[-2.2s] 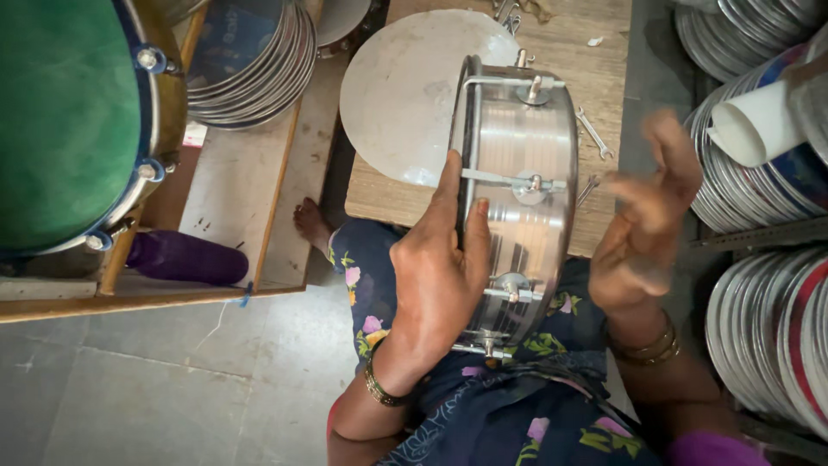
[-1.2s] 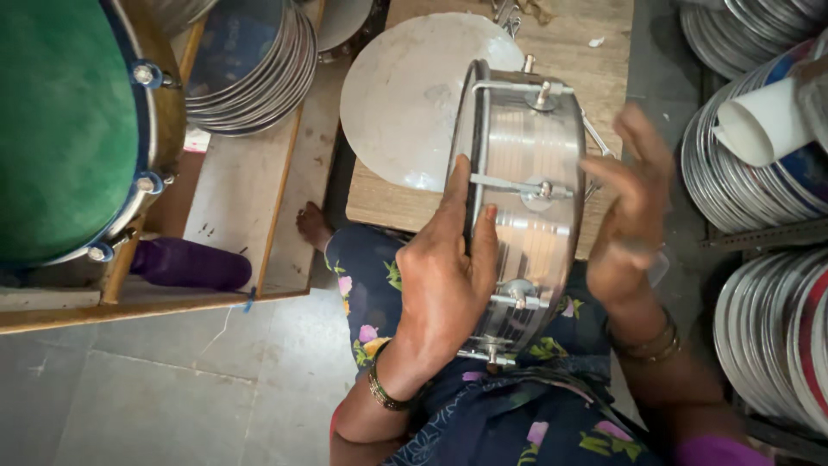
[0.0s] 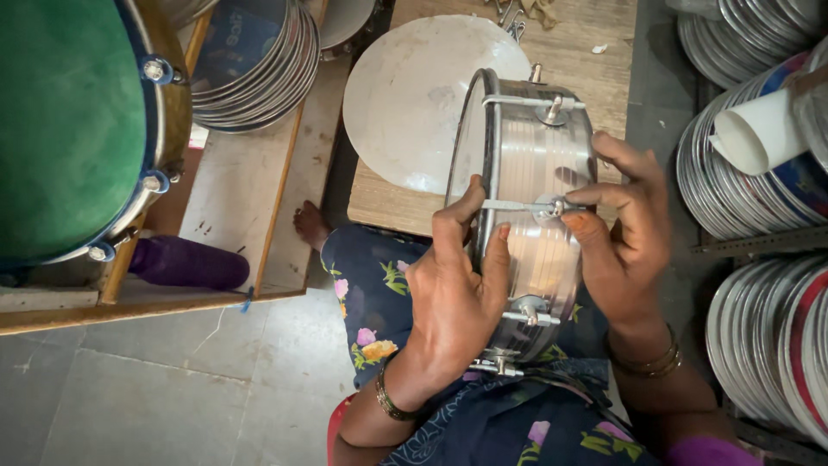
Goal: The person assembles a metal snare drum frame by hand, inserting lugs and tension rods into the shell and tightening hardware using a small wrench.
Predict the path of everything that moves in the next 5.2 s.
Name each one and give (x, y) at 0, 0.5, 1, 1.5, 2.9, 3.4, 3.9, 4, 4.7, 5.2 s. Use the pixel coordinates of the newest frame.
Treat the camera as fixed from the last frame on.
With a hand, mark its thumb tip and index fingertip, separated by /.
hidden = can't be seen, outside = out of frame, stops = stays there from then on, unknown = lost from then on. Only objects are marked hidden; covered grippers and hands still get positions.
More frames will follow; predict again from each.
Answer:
steel drum shell with rim: (524, 217) (527, 217) (527, 216) (529, 214) (461, 230) (489, 236) (495, 200) (499, 199) (507, 187) (527, 173)
hooked tension rod: (520, 206) (521, 206) (522, 207) (522, 202) (433, 227) (458, 286) (446, 314) (450, 317) (458, 305) (479, 306)
small steel nut: (569, 206) (569, 209) (568, 211) (568, 204) (465, 229) (485, 300) (474, 325) (479, 326) (497, 313) hidden
left hand: (498, 229)/(464, 182) (495, 225)/(465, 181) (497, 226)/(466, 185) (498, 228)/(465, 182) (414, 241)/(404, 204) (436, 288)/(421, 242) (436, 305)/(436, 258) (437, 311)/(436, 259) (435, 301)/(434, 243) (431, 233)/(391, 163)
right hand: (563, 210)/(574, 192) (564, 216)/(574, 193) (557, 226)/(571, 199) (566, 207)/(569, 195) (520, 207)/(498, 205) (519, 193)/(496, 195) (563, 109)/(535, 113) (556, 107)/(537, 102) (504, 242)/(504, 217) (504, 243)/(510, 230)

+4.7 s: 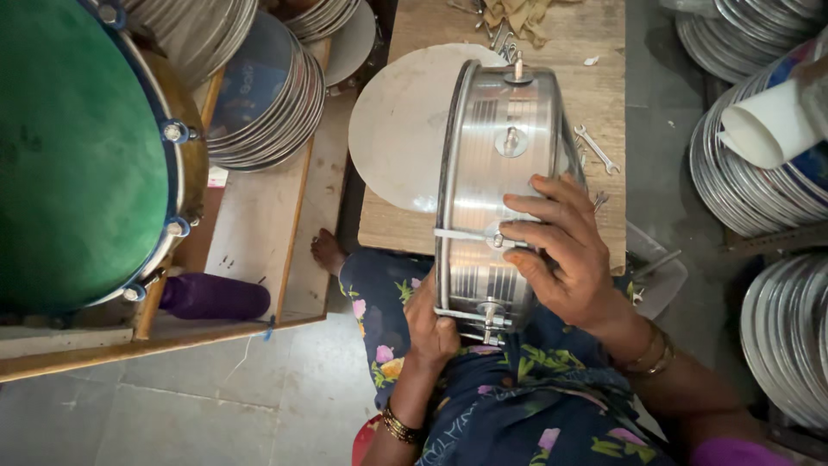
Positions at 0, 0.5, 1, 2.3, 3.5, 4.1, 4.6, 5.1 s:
steel drum shell with rim: (505, 201) (520, 188) (534, 183) (522, 207) (520, 215) (516, 210) (509, 223) (507, 221)
hooked tension rod: (468, 316) (484, 316) (511, 315) hidden hidden hidden hidden hidden
hooked tension rod: hidden hidden hidden hidden hidden (584, 103) (476, 154) (464, 168)
left hand: (445, 314)/(442, 258) (431, 252)/(393, 188) (464, 209)/(448, 169) (461, 232)/(451, 197) (461, 237)/(446, 195) (464, 239)/(445, 193) stops
right hand: (504, 254)/(503, 230) (503, 256)/(509, 242) (504, 270)/(512, 261) (551, 176)/(565, 164) (565, 166)/(568, 164) (588, 111)/(574, 43) (476, 167)/(441, 116) (474, 187)/(440, 150)

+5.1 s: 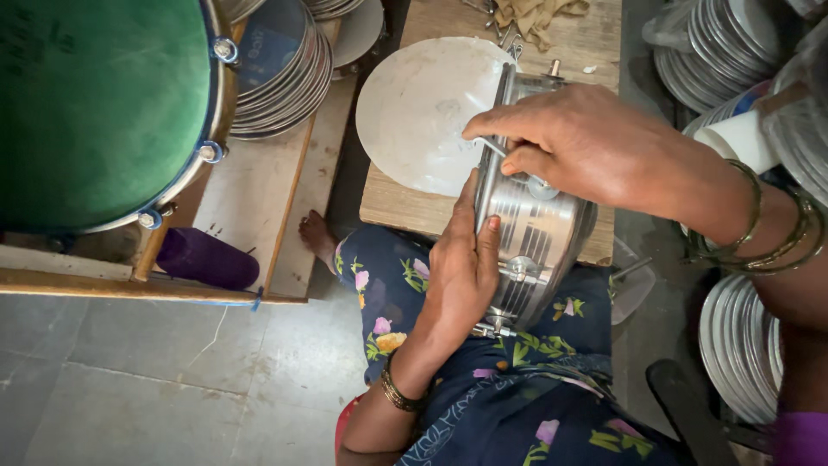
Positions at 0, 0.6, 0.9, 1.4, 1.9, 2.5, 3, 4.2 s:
steel drum shell with rim: (530, 207) (533, 212) (536, 197) (546, 201) (517, 197) (539, 202) (549, 203) (547, 205)
hooked tension rod: (499, 150) (502, 176) (512, 178) (519, 219) (472, 207) (507, 209) (534, 210) (535, 213)
small steel nut: hidden hidden hidden hidden hidden (597, 156) (587, 213) (583, 215)
left hand: (491, 219)/(468, 172) (488, 221)/(466, 161) (481, 222)/(460, 164) (498, 226)/(469, 171) (462, 213)/(430, 168) (486, 220)/(451, 174) (506, 221)/(465, 173) (512, 222)/(474, 171)
right hand: (507, 169)/(476, 132) (518, 181)/(500, 151) (631, 118)/(623, 94) (600, 172)/(597, 167) (571, 172)/(566, 163) (599, 163)/(601, 151) (586, 214)/(584, 199) (570, 225)/(583, 202)

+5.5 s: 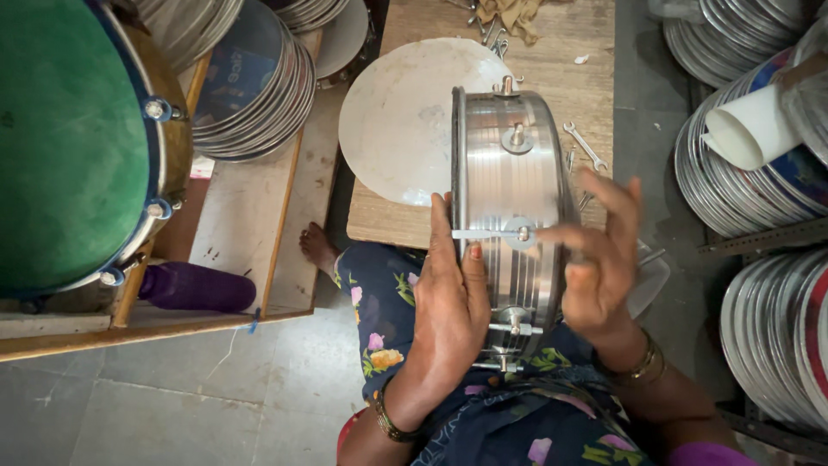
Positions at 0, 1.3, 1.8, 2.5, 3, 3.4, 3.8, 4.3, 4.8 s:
steel drum shell with rim: (511, 227) (510, 230) (510, 228) (510, 226) (512, 227) (511, 225) (514, 216) (514, 212) (512, 209)
hooked tension rod: (495, 234) (497, 239) (497, 237) (497, 238) (500, 238) (500, 241) (509, 261) (513, 273) (515, 273)
small steel nut: (541, 234) (540, 239) (538, 237) (539, 240) (542, 239) (543, 243) (553, 263) (557, 277) (560, 277)
left hand: (471, 248)/(430, 198) (472, 252)/(432, 201) (473, 249)/(433, 200) (475, 250)/(433, 198) (478, 252)/(437, 200) (481, 256)/(441, 203) (490, 275)/(457, 216) (498, 284)/(463, 222) (497, 282)/(466, 221)
right hand: (587, 258)/(546, 225) (628, 289)/(550, 214) (609, 267)/(541, 219) (541, 253)/(547, 224) (539, 246)/(544, 228) (541, 253)/(546, 232) (537, 274)/(549, 252) (542, 289)/(561, 262) (551, 275)/(562, 267)

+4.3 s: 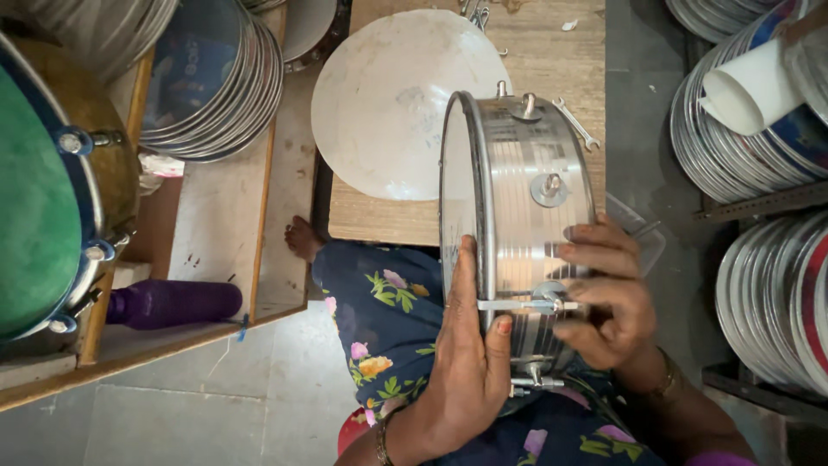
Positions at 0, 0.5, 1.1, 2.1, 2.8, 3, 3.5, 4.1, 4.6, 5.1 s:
steel drum shell with rim: (517, 233) (515, 227) (517, 231) (505, 247) (422, 258) (415, 265) (448, 240) (498, 235) (488, 229) (484, 228)
hooked tension rod: (520, 304) (521, 300) (521, 300) (456, 389) (384, 388) (380, 399) (449, 381) (492, 371) (476, 364) (467, 348)
small steel nut: (568, 306) (570, 301) (568, 298) (491, 399) hidden hidden hidden (517, 370) (498, 364) (491, 349)
left hand: (503, 317)/(461, 249) (502, 314)/(463, 246) (502, 314)/(463, 246) (460, 252)/(444, 187) (366, 312)/(338, 255) (352, 323)/(329, 273) (427, 322)/(386, 266) (466, 302)/(427, 235) (449, 292)/(409, 235) (444, 274)/(405, 216)
right hand: (552, 320)/(572, 287) (560, 298)/(572, 289) (559, 292)/(572, 286) (516, 338)/(518, 320) (508, 196)/(479, 197) (503, 195)/(478, 195) (499, 150)/(472, 159) (565, 148)/(563, 138) (543, 171)/(543, 165) (546, 167)/(540, 161)

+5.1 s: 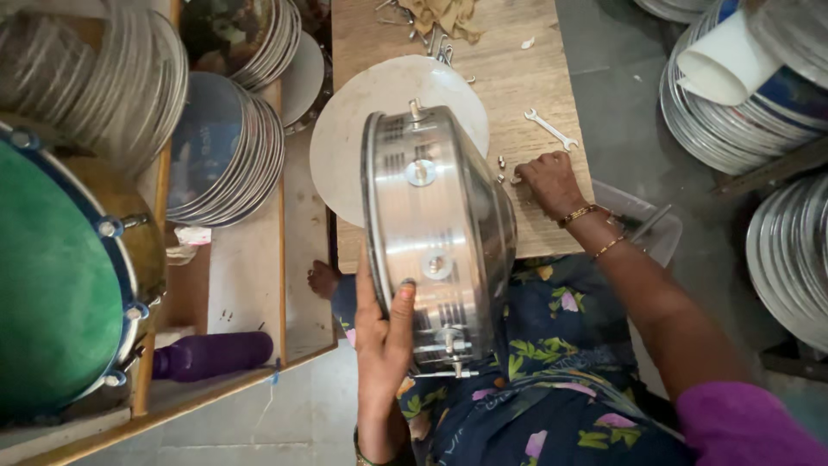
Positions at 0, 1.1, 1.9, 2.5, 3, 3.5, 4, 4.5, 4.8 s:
steel drum shell with rim: (437, 239) (425, 247) (426, 239) (425, 238) (433, 233) (426, 226) (426, 229) (434, 237) (430, 243)
hooked tension rod: (440, 347) (456, 360) (469, 355) (454, 357) (447, 353) (434, 340) (438, 345) (450, 346) (446, 347)
hooked tension rod: hidden (430, 269) (413, 266) (439, 268) (438, 270) (407, 256) (401, 265) (422, 262) (422, 259)
small steel nut: (462, 344) (471, 360) (469, 357) (468, 355) (464, 352) (456, 337) (458, 341) (468, 343) (462, 345)
left hand: (407, 285)/(371, 242) (441, 299)/(396, 244) (453, 296)/(405, 244) (437, 296)/(381, 244) (421, 289)/(366, 242) (397, 271)/(340, 232) (394, 282)/(338, 243) (406, 285)/(353, 248) (405, 283)/(351, 240)
right hand: (522, 176)/(515, 172) (410, 273)/(375, 243) (425, 290)/(373, 263) (455, 274)/(428, 249) (516, 212)/(507, 186) (559, 165)/(559, 155) (507, 173)/(498, 166) stops

